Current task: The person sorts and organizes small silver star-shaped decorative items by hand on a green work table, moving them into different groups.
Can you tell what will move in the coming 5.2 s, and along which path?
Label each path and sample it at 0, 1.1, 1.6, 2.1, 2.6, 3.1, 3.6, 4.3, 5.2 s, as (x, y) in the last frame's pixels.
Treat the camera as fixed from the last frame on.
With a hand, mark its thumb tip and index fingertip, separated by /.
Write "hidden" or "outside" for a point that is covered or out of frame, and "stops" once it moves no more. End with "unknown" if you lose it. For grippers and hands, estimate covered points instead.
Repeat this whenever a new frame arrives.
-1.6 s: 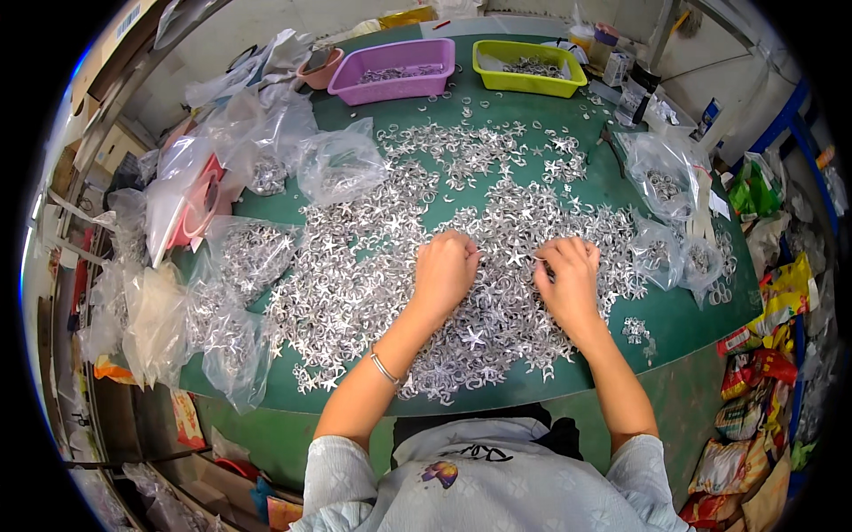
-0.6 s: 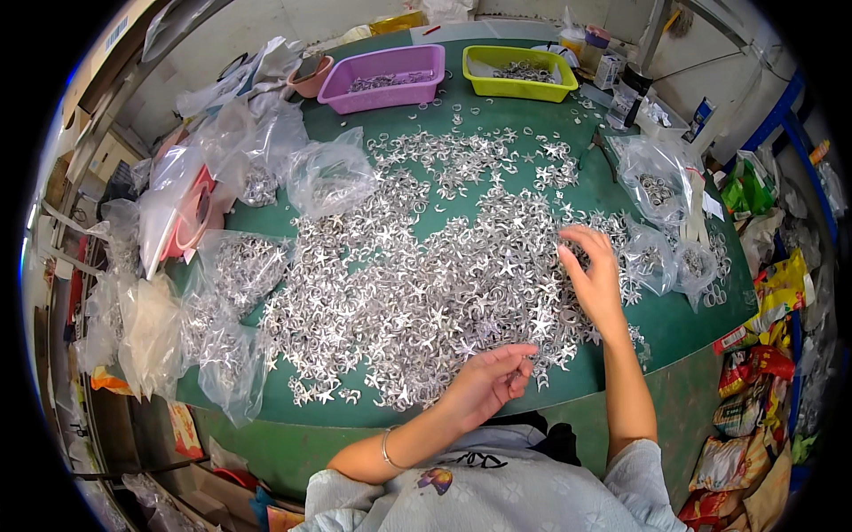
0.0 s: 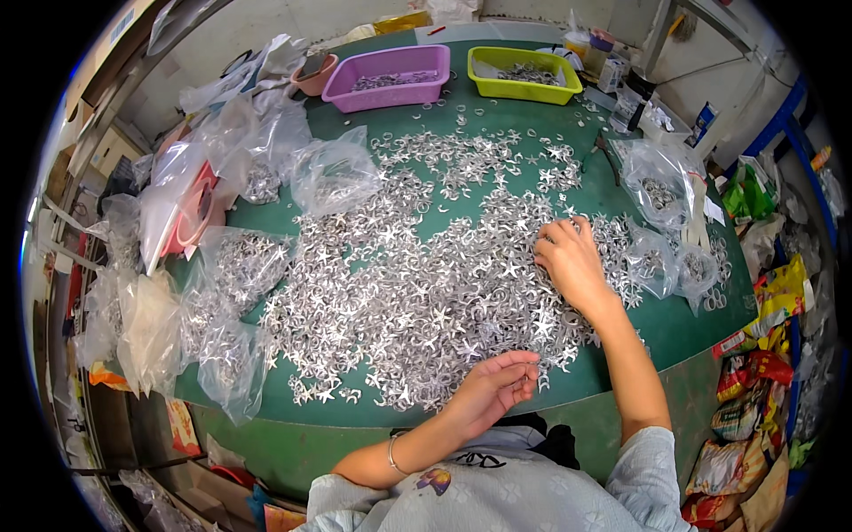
small bunch of silver hoops: hidden hidden (507, 362) (512, 370) (514, 377) (514, 388) (512, 386) (511, 384) hidden
curved silver hoop piece: hidden (547, 280) (512, 363) (521, 367) (557, 343) (542, 346) (530, 366) hidden hidden
curved silver hoop piece: hidden hidden hidden hidden hidden hidden hidden (558, 305) (532, 358)
left hand: (525, 368)/(538, 359) (517, 360)/(535, 351) (493, 341)/(530, 338) (493, 341)/(534, 338) (516, 364)/(536, 344) (516, 367)/(532, 355) (514, 366)/(526, 365) (512, 363)/(528, 360) (517, 363)/(528, 352)
right hand: (543, 258)/(543, 251) (565, 278)/(556, 277) (544, 363)/(533, 349) (537, 369)/(536, 358) (560, 344)/(561, 334) (555, 354)/(552, 336) (545, 368)/(541, 352) (562, 310)/(568, 305) (548, 372)/(544, 361)

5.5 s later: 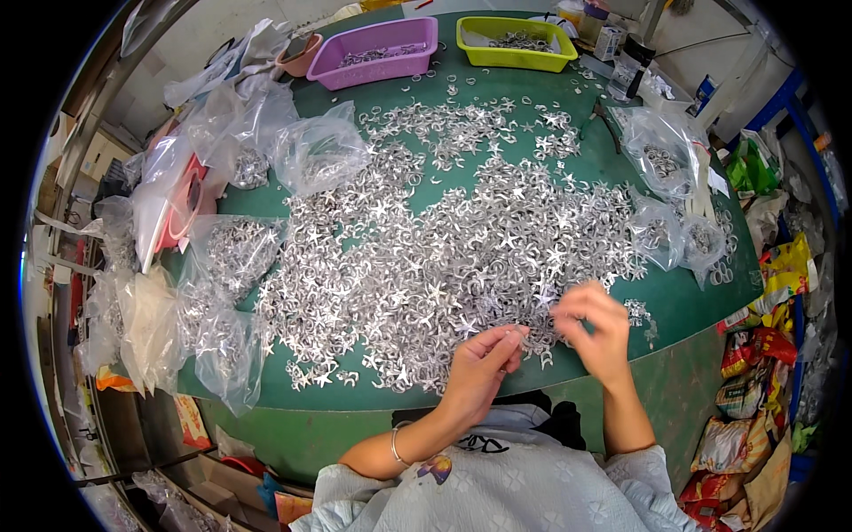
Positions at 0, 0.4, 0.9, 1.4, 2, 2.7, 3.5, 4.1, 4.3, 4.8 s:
small bunch of silver hoops: hidden (523, 340) (522, 342) (518, 343) (519, 349) hidden hidden hidden (474, 293) (451, 290)
curved silver hoop piece: hidden hidden (537, 258) (516, 327) (519, 335) (525, 314) (415, 239) (530, 233) (534, 218) (482, 219)
left hand: (514, 335)/(527, 330) (514, 337)/(528, 331) (514, 337)/(528, 332) (506, 336)/(516, 326) (509, 343)/(518, 330) (509, 336)/(520, 329) (444, 309)/(456, 301) (485, 276)/(507, 274) (468, 273)/(492, 269) (429, 256)/(471, 247)
right hand: (551, 322)/(555, 315) (540, 271)/(543, 267) (542, 261)/(548, 257) (532, 338)/(533, 324) (532, 347)/(537, 336) (538, 321)/(535, 311) (423, 232)/(412, 233) (540, 235)/(528, 231) (539, 221)/(532, 218) (488, 225)/(489, 211)

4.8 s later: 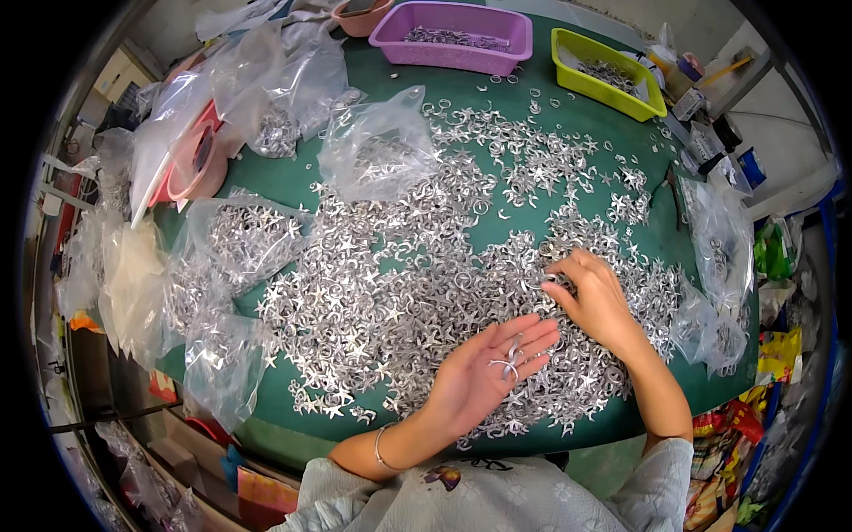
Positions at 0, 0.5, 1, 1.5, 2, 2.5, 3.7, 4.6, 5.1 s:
small bunch of silver hoops: (509, 362) (514, 369) (518, 379) (510, 398) (507, 399) (505, 395) (512, 387) (512, 402) (499, 396)
curved silver hoop piece: (547, 278) (557, 321) (576, 342) (536, 413) hidden hidden hidden hidden hidden
small silver ring piece: hidden hidden hidden hidden hidden (578, 249) (574, 362) (534, 386) (653, 382)
left hand: (496, 322)/(537, 315) (497, 321)/(548, 323) (517, 338)/(557, 339) (525, 351)/(562, 359) (528, 371)/(547, 360) (523, 365)/(545, 358) (524, 359)/(556, 350) (519, 341)/(567, 353) (513, 355)/(538, 367)
right hand: (552, 286)/(557, 271) (566, 329)/(566, 315) (579, 329)/(577, 327) (544, 397)/(538, 396) (623, 285)/(612, 289) (580, 257)/(585, 258) (576, 379)/(570, 376) (529, 408)/(528, 391) (674, 373)/(665, 384)

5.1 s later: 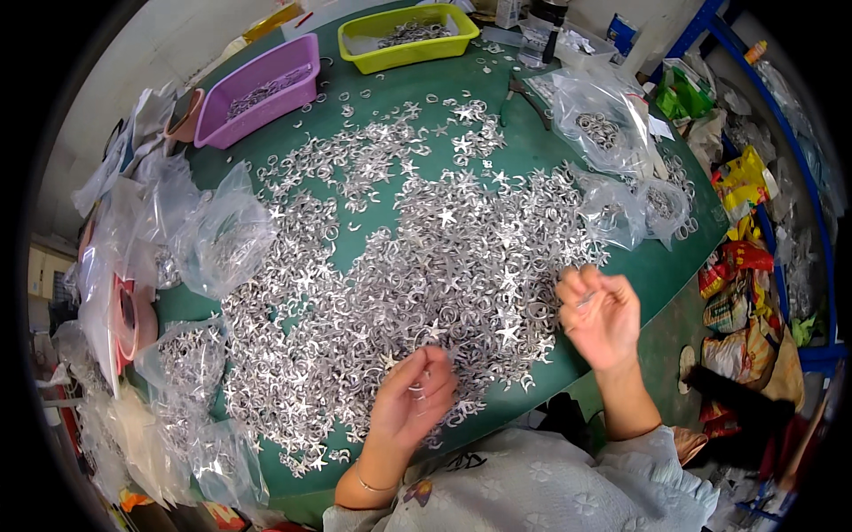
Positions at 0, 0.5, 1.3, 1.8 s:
small silver ring piece: (584, 298) (569, 271) (579, 191) (612, 244)
left hand: (413, 349)/(440, 349) (446, 372)/(472, 377) (460, 381)/(481, 375) (465, 381)/(483, 370)
right hand: (604, 276)/(600, 292) (578, 281)/(575, 274) (576, 202)/(576, 188) (626, 240)/(612, 221)

